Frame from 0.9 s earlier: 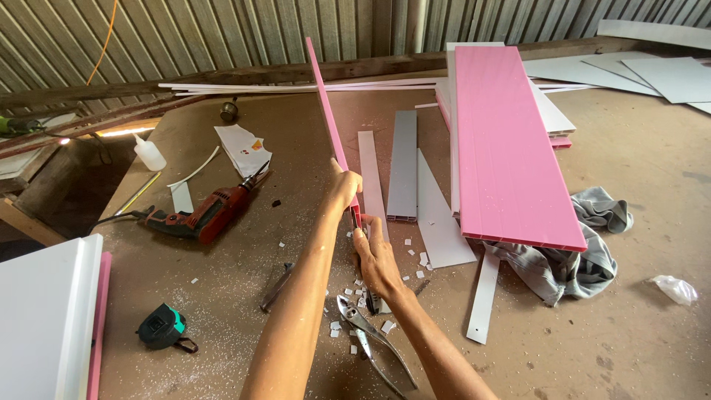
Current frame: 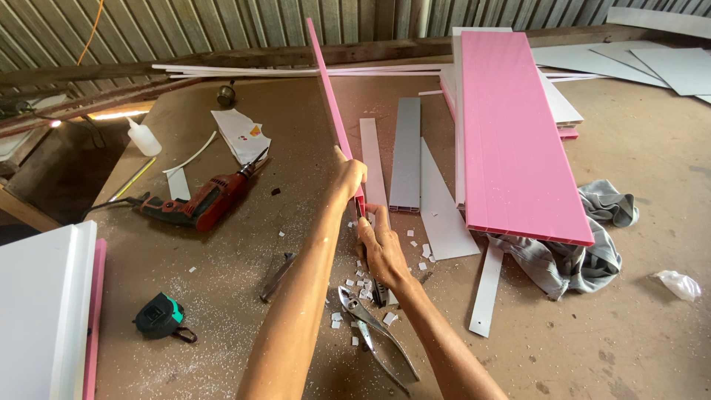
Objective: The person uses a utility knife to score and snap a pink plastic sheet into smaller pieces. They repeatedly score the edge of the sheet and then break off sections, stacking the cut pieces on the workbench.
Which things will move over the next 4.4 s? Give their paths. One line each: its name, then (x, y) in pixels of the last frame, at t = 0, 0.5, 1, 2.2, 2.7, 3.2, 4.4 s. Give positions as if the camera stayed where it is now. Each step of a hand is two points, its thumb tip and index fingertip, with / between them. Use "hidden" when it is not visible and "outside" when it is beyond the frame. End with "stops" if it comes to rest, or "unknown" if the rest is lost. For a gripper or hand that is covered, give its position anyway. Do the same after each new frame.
pink hollow plastic panel: (337, 124) (337, 123) (339, 125) (316, 146) (323, 142) (320, 140) (316, 141)
silver utility knife: (372, 263) (375, 263) (377, 258) (441, 294) (442, 300) stops
metal pliers: (372, 329) (372, 329) (372, 329) (372, 329) (370, 324) (387, 287) (370, 288)
left hand: (366, 181)/(339, 152) (369, 179)/(339, 147) (371, 179)/(341, 147) (323, 188)/(311, 163) (348, 186)/(328, 140) (361, 186)/(346, 170) (355, 184)/(343, 172)
right hand: (363, 220)/(358, 211) (363, 221)/(360, 209) (366, 223)/(364, 211) (403, 277)/(430, 256) (367, 352)/(385, 337) (385, 302)/(373, 296) (363, 291)/(362, 296)

